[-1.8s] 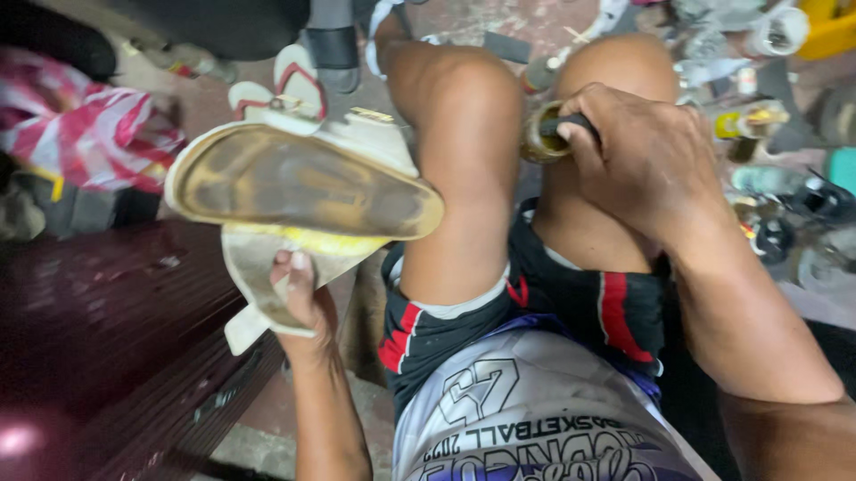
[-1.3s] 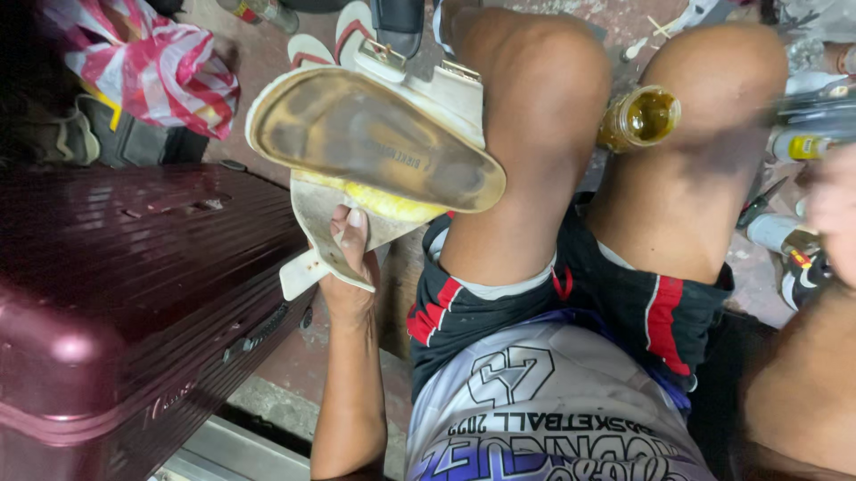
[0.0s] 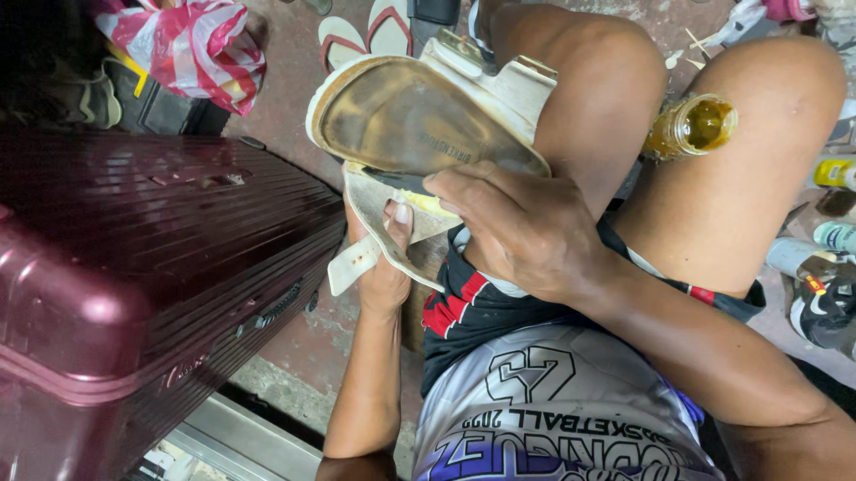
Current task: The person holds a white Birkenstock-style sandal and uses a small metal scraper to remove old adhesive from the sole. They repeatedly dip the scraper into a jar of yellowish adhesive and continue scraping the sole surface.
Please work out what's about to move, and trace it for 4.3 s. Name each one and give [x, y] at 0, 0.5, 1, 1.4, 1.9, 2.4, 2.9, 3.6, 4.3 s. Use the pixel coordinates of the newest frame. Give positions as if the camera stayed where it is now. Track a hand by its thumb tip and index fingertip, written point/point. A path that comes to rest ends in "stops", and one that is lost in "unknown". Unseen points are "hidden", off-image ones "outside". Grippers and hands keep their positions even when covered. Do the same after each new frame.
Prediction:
white Birkenstock-style sandal: [421, 126] [423, 127] [423, 125] [423, 121] [411, 126] [441, 108] [437, 113] [442, 92] [454, 156]
flat black scraper: [417, 184] [406, 187] [401, 184] [372, 173] [732, 60] [488, 210] [485, 201] outside outside
left hand: [405, 210]/[358, 160] [402, 209]/[364, 162] [401, 208]/[360, 159] [401, 210]/[366, 163] [386, 194]/[376, 174] [420, 193]/[375, 145] [416, 199]/[381, 160] [424, 181]/[403, 143] [402, 243]/[352, 156]
right hand: [465, 205]/[435, 177] [464, 221]/[425, 188] [458, 213]/[423, 182] [436, 209]/[401, 169] [755, 125]/[720, 144] [554, 246]/[523, 213] [543, 250]/[494, 199] [699, 35]/outside outside

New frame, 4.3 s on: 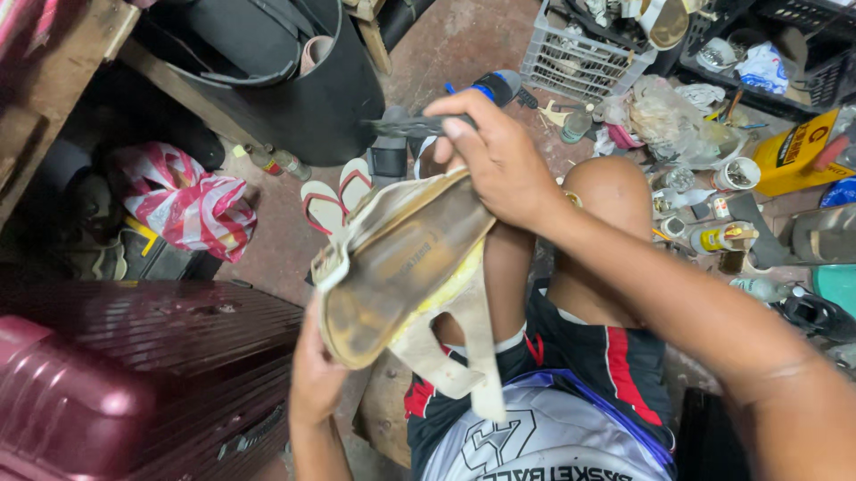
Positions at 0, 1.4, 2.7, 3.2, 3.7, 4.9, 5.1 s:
white Birkenstock-style sandal: [405, 265] [386, 264] [389, 275] [397, 283] [399, 277] [393, 275] [390, 273]
flat black scraper: [417, 127] [332, 183] [618, 203] [620, 223] hidden [409, 298] [422, 296]
left hand: [375, 339]/[332, 279] [367, 298]/[345, 276] [364, 314]/[374, 323] [369, 329]/[364, 313] [375, 323]/[358, 288] [387, 328]/[365, 291] [383, 326]/[361, 289]
right hand: [453, 125]/[434, 113] [389, 176]/[377, 170] [650, 185]/[637, 191] [647, 225]/[638, 215] [789, 242]/[772, 219] [424, 307]/[418, 290] [437, 307]/[429, 282]

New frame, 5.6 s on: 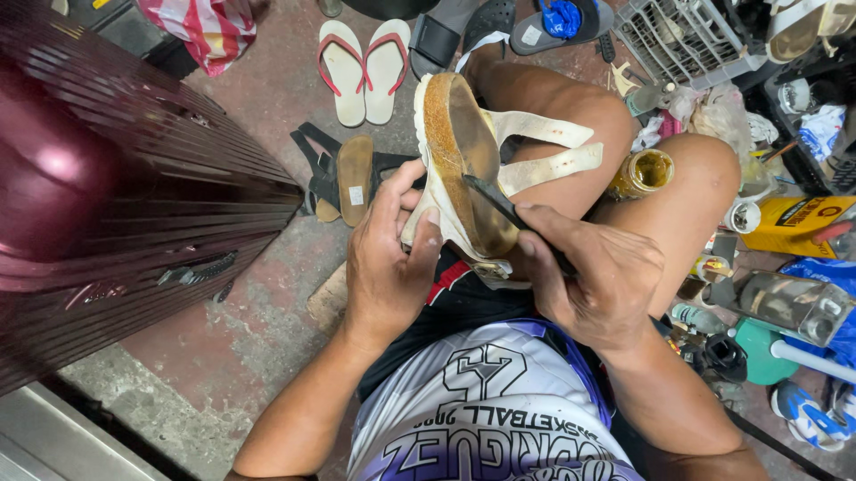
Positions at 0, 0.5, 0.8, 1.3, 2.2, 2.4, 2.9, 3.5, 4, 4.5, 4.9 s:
flat black scraper: [511, 214] [485, 211] [480, 208] [479, 205] [488, 215] [483, 214] [493, 217] [457, 196] [461, 221] [497, 218] [503, 209]
left hand: [432, 213]/[422, 157] [436, 219]/[425, 161] [437, 221]/[423, 161] [434, 224]/[422, 166] [433, 223]/[421, 166] [433, 223]/[421, 166] [427, 224]/[415, 168] [418, 222]/[405, 171] [413, 221]/[398, 173] [431, 215]/[420, 162] [435, 216]/[425, 160]
right hand: [526, 229]/[530, 208] [485, 229]/[495, 199] [476, 227]/[489, 199] [481, 237]/[489, 203] [485, 242]/[500, 208] [482, 240]/[496, 206] [493, 241]/[505, 212] [471, 239]/[475, 193] [484, 259]/[484, 228] [496, 239]/[510, 203] [506, 225]/[519, 193]

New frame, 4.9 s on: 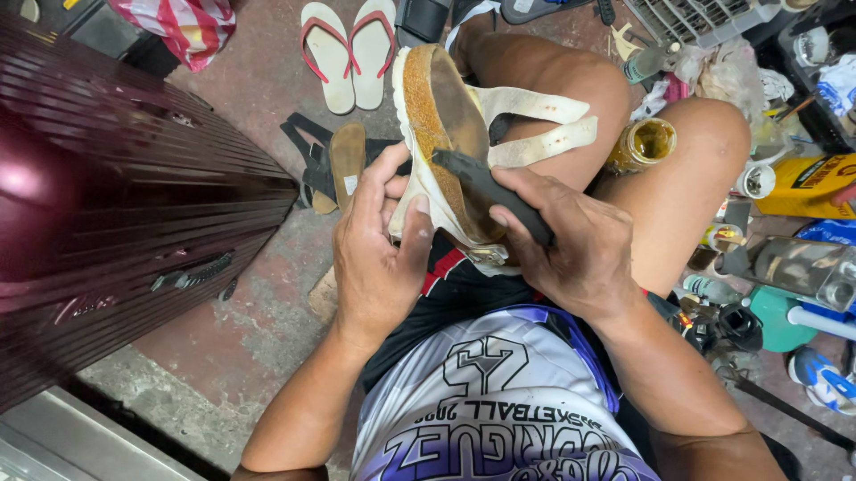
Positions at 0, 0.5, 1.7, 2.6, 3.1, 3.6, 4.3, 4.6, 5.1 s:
white Birkenstock-style sandal: [445, 139] [444, 145] [413, 161] [464, 138] [461, 138] [464, 138] [461, 139] stops
flat black scraper: [492, 191] [491, 209] [678, 183] [595, 223] [515, 194] [520, 167] [517, 152] [527, 190] [516, 179]
left hand: [421, 203]/[406, 144] [405, 204]/[389, 152] [368, 210]/[371, 198] [422, 187]/[420, 186] [427, 190]/[426, 184] stops
right hand: [496, 209]/[507, 173] [523, 239]/[517, 201] [712, 173]/[690, 178] [636, 253]/[638, 216] [529, 213]/[533, 178] [526, 170]/[521, 149] [523, 161]/[517, 137] [531, 194]/[523, 173] [520, 183]/[514, 160]

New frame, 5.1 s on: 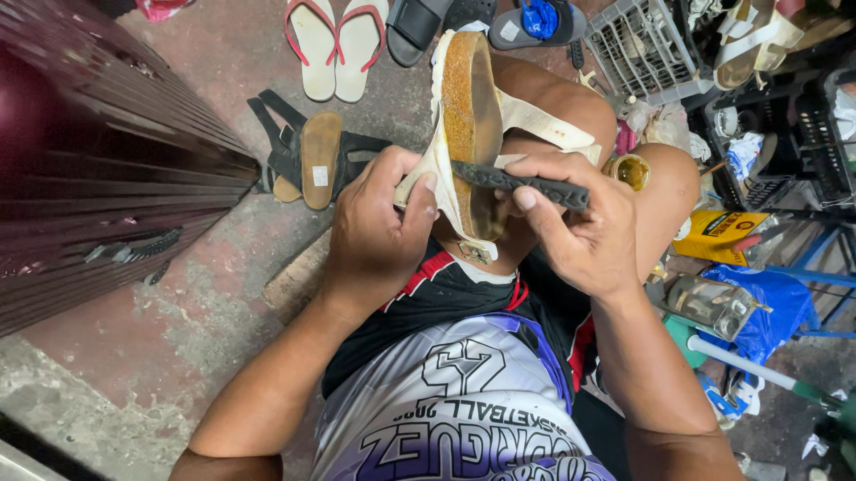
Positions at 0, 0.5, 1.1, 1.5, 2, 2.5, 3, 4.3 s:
white Birkenstock-style sandal: [468, 136] [458, 136] [454, 139] [426, 147] [432, 144] [436, 143] [397, 133] [441, 122]
flat black scraper: [519, 184] [507, 204] [501, 241] [534, 255] [476, 242] [474, 253] [576, 240] [499, 275]
left hand: [429, 178]/[423, 172] [421, 175]/[418, 174] [406, 173]/[409, 174] [371, 176]/[375, 178] [383, 184]/[386, 186] [387, 186]/[387, 189] [342, 171]/[343, 153] [436, 190]/[413, 151]
right hand: [522, 189]/[520, 166] [509, 208]/[509, 188] [494, 243]/[492, 222] [533, 265]/[537, 240] [468, 255]/[478, 226] [469, 255]/[479, 232] [593, 265]/[580, 230] [499, 306]/[501, 267]

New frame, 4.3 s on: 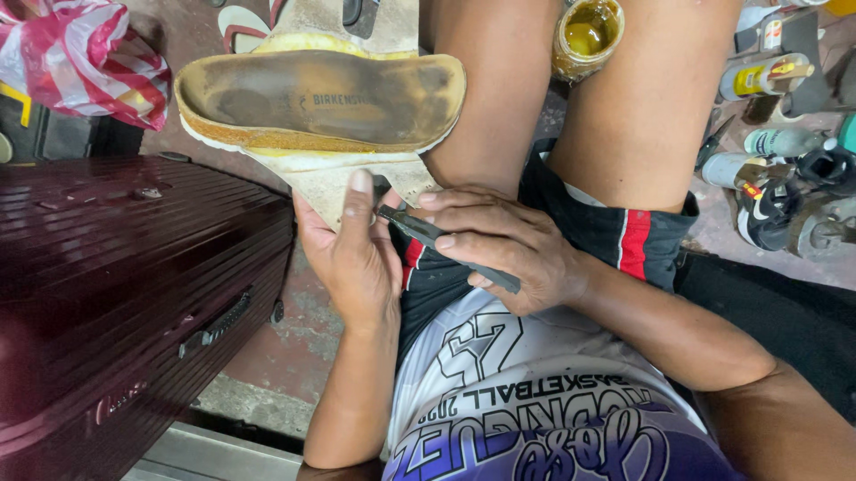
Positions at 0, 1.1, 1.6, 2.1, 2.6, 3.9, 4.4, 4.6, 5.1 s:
white Birkenstock-style sandal: [321, 107] [314, 104] [311, 105] [321, 87] [325, 80] [310, 77] stops
flat black scraper: [448, 247] [626, 13] [671, 48] [672, 136] [452, 145] [453, 121] [458, 145] [482, 124] [464, 128]
left hand: [357, 181]/[319, 151] [393, 199]/[312, 147] [393, 196]/[317, 150] [397, 181]/[341, 145] [399, 173]/[343, 138] [370, 172]/[312, 118] [365, 172]/[308, 117] [363, 172]/[311, 120] [371, 172]/[311, 118]
right hand: [463, 280]/[444, 239] [621, 6]/outside [708, 23]/[680, 31] [737, 141]/[709, 110] [452, 144]/[446, 126] [449, 136]/[449, 111] [456, 150]/[453, 121] [486, 125]/[483, 95] [433, 137]/[467, 130]

